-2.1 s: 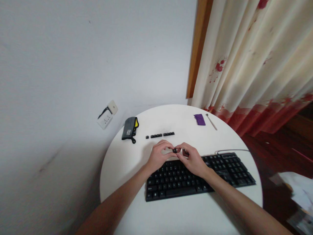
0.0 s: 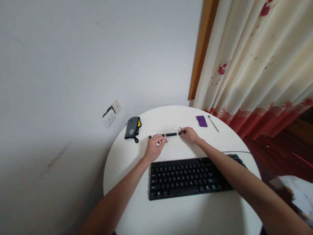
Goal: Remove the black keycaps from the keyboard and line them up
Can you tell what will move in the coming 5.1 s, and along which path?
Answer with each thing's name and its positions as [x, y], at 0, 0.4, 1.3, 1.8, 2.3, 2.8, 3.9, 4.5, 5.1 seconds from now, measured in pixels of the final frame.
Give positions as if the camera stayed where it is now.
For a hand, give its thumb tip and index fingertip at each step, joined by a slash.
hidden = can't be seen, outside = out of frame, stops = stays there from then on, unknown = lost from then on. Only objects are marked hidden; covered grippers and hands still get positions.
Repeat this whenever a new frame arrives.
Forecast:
wire keycap puller: [184, 131] [184, 131] [205, 145] [206, 152] [203, 145] [192, 140] [191, 145] [189, 153] [190, 152]
black keycap: hidden hidden hidden hidden hidden [186, 152] [178, 150] stops
left hand: [166, 139]/[168, 143] [167, 139]/[168, 144] [169, 141]/[170, 145] [169, 141]/[170, 145] [170, 142]/[171, 146] [182, 155]/[183, 147] [181, 153]/[181, 149] [181, 155]/[180, 151] [180, 153]/[181, 151]
right hand: [181, 136]/[181, 134] [181, 136]/[181, 134] [203, 143]/[202, 145] [199, 153]/[200, 158] [200, 145]/[201, 152] [191, 138]/[188, 144] [188, 145]/[183, 148] [182, 154]/[182, 154] [182, 154]/[183, 155]

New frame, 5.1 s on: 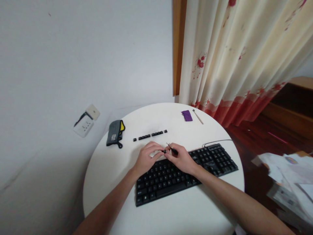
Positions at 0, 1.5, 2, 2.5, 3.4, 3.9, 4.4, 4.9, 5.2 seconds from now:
wire keycap puller: [174, 151] [172, 127] [172, 127] [172, 127] [196, 140] [193, 148] [191, 141] [186, 129] [175, 135]
black keyboard: [185, 172] [185, 172] [185, 172] [185, 172] [185, 172] [185, 172] [185, 172] [183, 172] [177, 173]
black keycap: [164, 151] [168, 131] stops
black keycap: hidden hidden hidden hidden hidden hidden hidden [181, 139] [168, 148]
left hand: [164, 153]/[165, 151] [151, 143]/[154, 147] [151, 143]/[155, 147] [151, 143]/[155, 147] [153, 144]/[156, 148] [154, 145]/[157, 148] [170, 165]/[174, 154] [171, 194]/[179, 159] [168, 179]/[170, 152]
right hand: [166, 154]/[167, 155] [170, 133]/[170, 131] [170, 133]/[169, 130] [170, 133]/[169, 130] [191, 142]/[189, 142] [188, 150]/[188, 154] [189, 141]/[191, 148] [183, 126]/[182, 131] [172, 133]/[170, 139]

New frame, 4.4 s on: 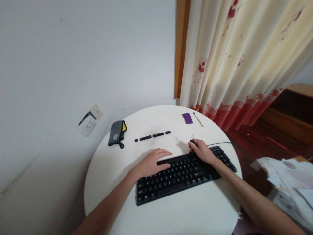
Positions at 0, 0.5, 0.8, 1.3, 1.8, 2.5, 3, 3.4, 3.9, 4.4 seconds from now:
wire keycap puller: [192, 142] [187, 131] [176, 136] [174, 143] [175, 143] [174, 148] [175, 148] [177, 128] stops
black keyboard: [185, 173] [183, 173] [177, 174] stops
black keycap: hidden [180, 140] [167, 148] [165, 152] [168, 152] [165, 147] [166, 147] [172, 132] stops
left hand: [170, 165]/[174, 155] [172, 194]/[179, 160] [169, 179]/[171, 153] [167, 156]/[169, 151] [166, 156]/[171, 153] [165, 151]/[163, 148] [166, 152]/[165, 148] [154, 143]/[159, 147] stops
right hand: [189, 143]/[191, 149] [184, 128]/[183, 133] [173, 134]/[171, 140] [171, 143]/[169, 149] [172, 143]/[171, 150] [169, 149]/[165, 149] [168, 150]/[166, 149] [175, 132]/[174, 132] stops

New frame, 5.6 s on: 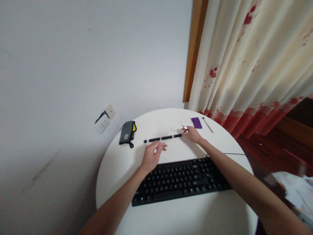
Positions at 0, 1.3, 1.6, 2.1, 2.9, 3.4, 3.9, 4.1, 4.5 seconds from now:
wire keycap puller: [186, 129] [198, 149] [199, 152] [197, 151] [197, 150] [197, 150] [196, 148] [197, 147] [193, 142]
left hand: [163, 144]/[167, 148] [163, 143]/[166, 147] [162, 143]/[166, 147] [162, 143]/[166, 148] [163, 144]/[167, 148] [163, 144]/[167, 147] [164, 144]/[168, 148] [165, 145]/[168, 148] [172, 152]/[173, 149]
right hand: [183, 133]/[183, 131] [195, 151]/[193, 155] [193, 153]/[193, 157] [193, 152]/[194, 159] [194, 151]/[193, 158] [194, 152]/[195, 159] [193, 150]/[194, 157] [194, 148]/[194, 156] [189, 141]/[185, 147]

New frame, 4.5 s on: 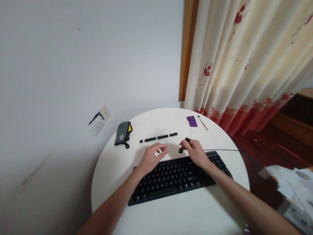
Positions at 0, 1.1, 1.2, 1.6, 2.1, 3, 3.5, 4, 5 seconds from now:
wire keycap puller: [187, 140] [180, 149] [181, 150] [180, 151] [180, 155] [185, 130] [183, 130] stops
black keycap: [180, 151] [173, 160] [172, 157] [169, 153] [170, 155] [181, 133] [180, 133] stops
left hand: [167, 151]/[168, 148] [173, 162]/[176, 158] [172, 159]/[175, 156] [170, 155]/[170, 151] [171, 158]/[171, 154] [164, 149]/[167, 152] [162, 148]/[166, 152] stops
right hand: [183, 140]/[180, 146] [176, 149]/[173, 158] [176, 148]/[174, 155] [176, 151]/[172, 153] [173, 157]/[172, 158] [183, 135]/[182, 134] [181, 135]/[180, 133] stops

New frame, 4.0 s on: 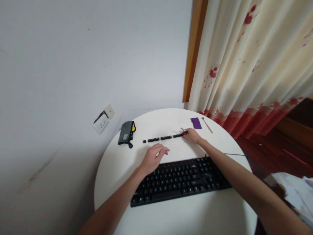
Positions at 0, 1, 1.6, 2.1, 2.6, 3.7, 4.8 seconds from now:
wire keycap puller: [186, 132] [186, 132] [197, 129] [206, 145] [204, 150] [199, 153] [189, 150]
left hand: [166, 149]/[170, 153] [166, 149]/[170, 154] [166, 149]/[170, 153] [166, 149]/[170, 153] [167, 149]/[170, 153] [167, 149]/[170, 154] [180, 166]/[181, 160]
right hand: [184, 137]/[183, 135] [184, 137]/[182, 134] [196, 126]/[191, 129] [203, 143]/[202, 148] [199, 151]/[199, 155] [196, 155]/[199, 160] [185, 151]/[179, 155]

